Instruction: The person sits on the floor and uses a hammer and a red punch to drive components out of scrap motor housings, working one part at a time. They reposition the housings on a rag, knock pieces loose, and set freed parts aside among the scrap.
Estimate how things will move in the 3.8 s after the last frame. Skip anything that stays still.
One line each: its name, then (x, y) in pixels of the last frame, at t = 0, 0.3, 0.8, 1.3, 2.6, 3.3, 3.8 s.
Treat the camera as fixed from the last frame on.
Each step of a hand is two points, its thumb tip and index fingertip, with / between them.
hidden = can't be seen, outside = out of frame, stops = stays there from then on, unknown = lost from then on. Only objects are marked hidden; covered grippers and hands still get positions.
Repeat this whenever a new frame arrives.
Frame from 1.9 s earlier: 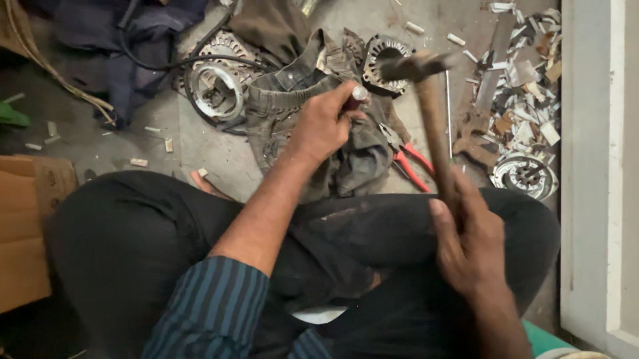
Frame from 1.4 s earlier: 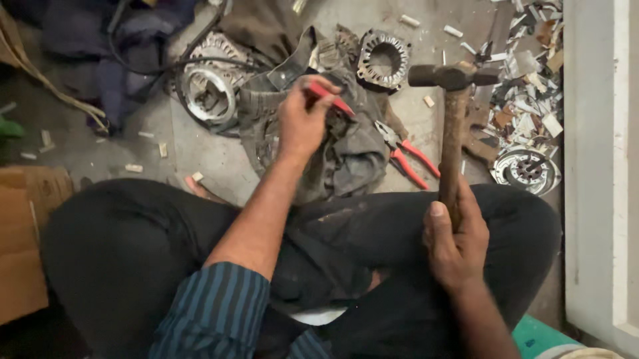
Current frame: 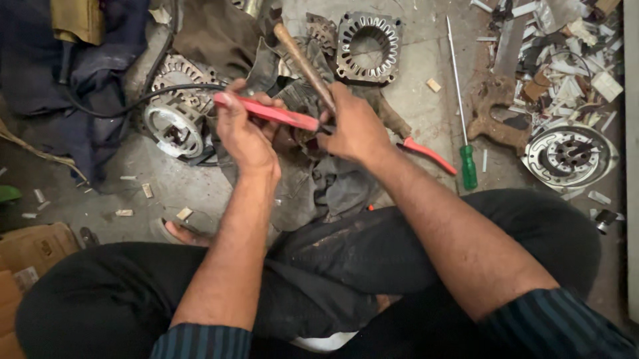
wooden-handled hammer: (312, 78) (309, 82) (305, 75) (275, 75) (264, 88) (294, 52) (281, 73)
red chisel punch: (272, 113) (233, 102) (263, 94) (259, 89) (270, 83) (228, 127) (250, 136)
small two-pole motor stator core: (298, 138) (288, 132) (297, 124) (291, 120) (298, 116) (286, 118) (294, 127)
left hand: (223, 95)/(240, 83) (191, 93)/(201, 80) (225, 79)/(237, 70) (220, 73)/(240, 65) (237, 80)/(245, 66) (246, 136)/(232, 113) (258, 147)/(255, 125)
right hand: (320, 134)/(328, 98) (303, 156)/(326, 117) (321, 137)/(327, 103) (314, 120)/(307, 89) (302, 139)/(294, 81) (282, 140)/(302, 87) (290, 151)/(293, 109)

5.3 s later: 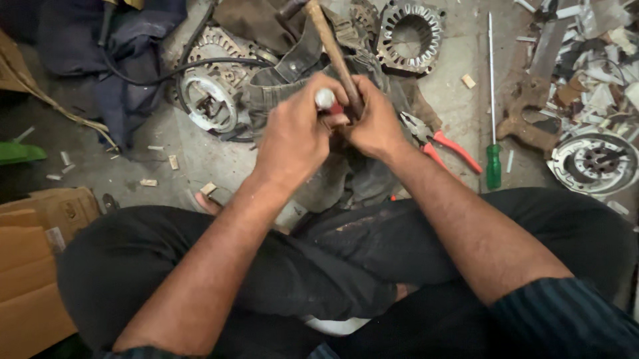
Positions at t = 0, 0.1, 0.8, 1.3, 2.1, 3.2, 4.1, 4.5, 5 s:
wooden-handled hammer: (335, 58) (335, 56) (453, 175) (458, 192) (428, 203) (424, 194) (479, 86) (349, 94) (341, 79)
red chisel punch: (330, 106) (330, 97) (353, 116) (353, 124) (348, 136) (346, 125) (305, 102) (282, 98) (288, 88)
small two-pole motor stator core: (337, 132) (339, 131) hidden hidden hidden hidden (316, 132) (312, 129) (307, 125)
left hand: (339, 113)/(337, 94) (338, 108)/(338, 88) (358, 128)/(357, 108) (352, 132)/(356, 119) (353, 133)/(351, 124) (346, 130)/(352, 118) (290, 90)/(291, 84) (261, 84)/(269, 82) (278, 71)/(274, 67)
right hand: (330, 124)/(339, 87) (335, 125)/(343, 88) (460, 240)/(456, 195) (456, 253)/(476, 210) (445, 260)/(465, 221) (436, 250)/(459, 210) (455, 137)/(487, 83) (340, 149)/(354, 116) (321, 133)/(348, 104)

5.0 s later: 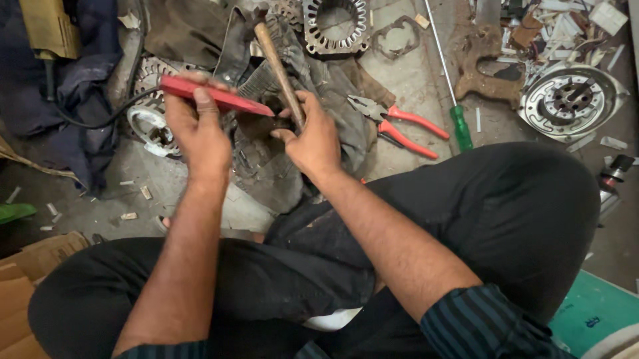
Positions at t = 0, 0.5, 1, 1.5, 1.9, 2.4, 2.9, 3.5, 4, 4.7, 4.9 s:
wooden-handled hammer: (280, 75) (277, 75) (276, 72) (279, 72) (351, 69) (404, 194) (621, 308) (436, 158) (419, 169) (401, 164) (396, 154)
red chisel punch: (217, 97) (257, 103) (264, 112) (261, 100) (287, 97) (309, 116) (309, 115) (326, 148) stops
small two-pole motor stator core: (260, 128) (272, 129) (277, 138) (279, 132) hidden hidden hidden (267, 130) (280, 144) (294, 207) (305, 230)
left hand: (203, 83)/(203, 79) (246, 115)/(261, 92) (272, 124)/(263, 98) (262, 111)/(257, 83) (283, 112)/(279, 84) (293, 125)/(304, 105) (294, 128)/(305, 112) (260, 115)/(263, 107) (288, 161)/(286, 110) (236, 196)/(279, 202) (234, 224)/(295, 220)
right hand: (274, 133)/(293, 98) (274, 135)/(291, 99) (277, 129)/(288, 99) (280, 128)/(291, 94) (354, 129)/(359, 96) (400, 259)/(413, 214) (571, 283)/outside (424, 211)/(434, 172) (411, 207)/(409, 172) (398, 201)/(393, 173) (394, 201)/(390, 167)

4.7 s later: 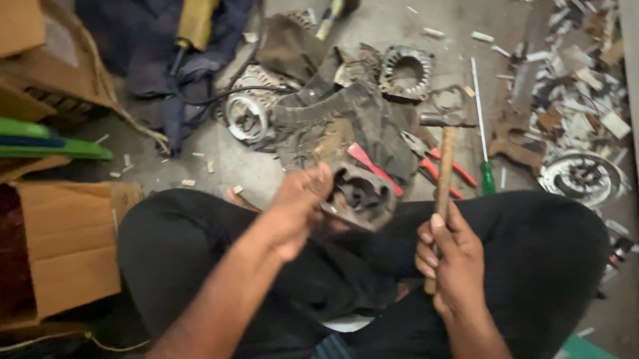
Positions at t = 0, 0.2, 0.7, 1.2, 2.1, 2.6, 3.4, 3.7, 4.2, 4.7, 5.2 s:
wooden-handled hammer: (443, 189) (440, 181) (448, 175) (443, 180) (433, 183) (430, 186) (437, 196) (435, 193) (441, 184) (432, 171) (447, 192)
red chisel punch: (375, 170) (375, 170) (375, 170) (375, 170) (375, 170) (375, 170) (375, 170) (376, 169) (377, 170) (356, 135) (365, 136)
small two-pole motor stator core: (357, 196) (360, 213) (342, 215) (342, 219) (349, 217) (347, 211) (316, 133) stops
left hand: (324, 171)/(345, 190) (320, 189)/(358, 205) (312, 206)/(346, 207) (309, 208)/(344, 209) (319, 206)/(340, 205) (326, 200)/(338, 197) (322, 139)/(305, 124) (378, 179)/(386, 169) (393, 183)/(391, 176) (376, 143)/(365, 130) (388, 140)/(388, 135)
right hand: (436, 219)/(433, 198) (433, 218)/(431, 192) (441, 220)/(443, 200) (437, 224)/(440, 198) (425, 221)/(428, 195) (421, 220)/(425, 195) (429, 220)/(427, 195) (429, 218)/(425, 193) (433, 200)/(430, 186) (427, 194)/(417, 173) (447, 212)/(436, 190)

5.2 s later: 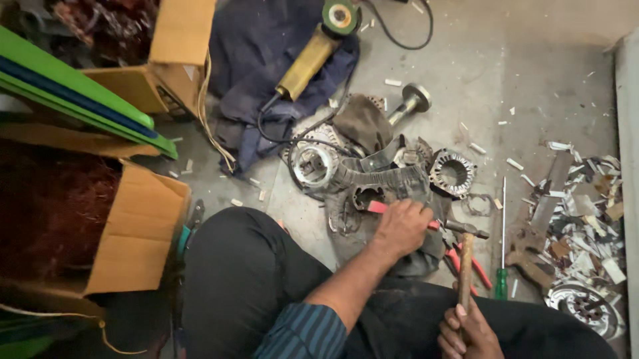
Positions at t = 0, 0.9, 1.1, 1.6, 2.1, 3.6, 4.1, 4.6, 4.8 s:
wooden-handled hammer: (464, 289) (470, 291) (469, 293) (473, 293) (457, 293) (455, 292) outside (505, 302) (576, 355)
red chisel punch: (403, 215) (404, 216) (403, 216) (399, 215) (397, 215) (385, 213) stops
left hand: (421, 225)/(423, 222) (427, 223)/(427, 218) (423, 220)/(425, 215) (419, 219)/(418, 216) (420, 219)/(417, 215) (411, 214)/(406, 213) (409, 213)/(404, 213) (404, 214)/(399, 213) (404, 212)/(399, 213)
right hand: (461, 308)/(454, 283) (469, 314)/(462, 287) (469, 313)/(462, 287) (475, 317)/(459, 302) (466, 322)/(450, 318) (463, 310)/(449, 304) outside (491, 317)/(474, 328) (501, 331)/(485, 337)

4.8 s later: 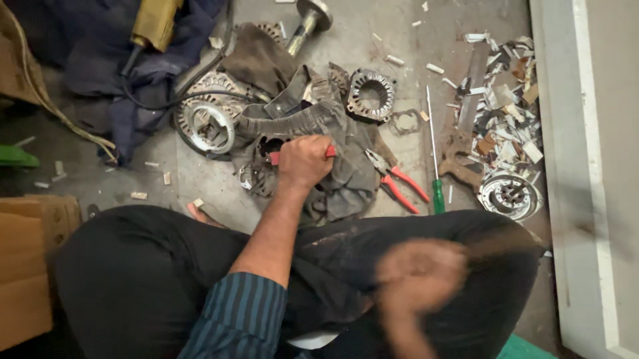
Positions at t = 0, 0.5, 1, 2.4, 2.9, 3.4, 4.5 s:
wooden-handled hammer: (494, 244) (500, 229) (506, 211) (598, 300) (551, 256) (514, 222) (541, 216)
red chisel punch: (303, 156) (299, 154) (299, 158) (292, 153) (291, 155) (289, 151) (256, 151)
small two-pole motor stator core: (272, 151) (272, 151) (272, 151) (272, 151) (272, 151) (272, 151) (291, 155)
left hand: (328, 148)/(323, 150) (326, 148)/(320, 150) (328, 159)/(321, 157) (319, 149)/(312, 153) (319, 152)/(311, 154) (314, 147)/(309, 149) (286, 165)/(277, 149)
right hand: (430, 242)/(418, 251) (583, 300)/(577, 299) (472, 242)/(449, 235) (586, 297)/(546, 305) (590, 315)/(583, 334) (479, 253)/(460, 253) (513, 248)/(485, 243)

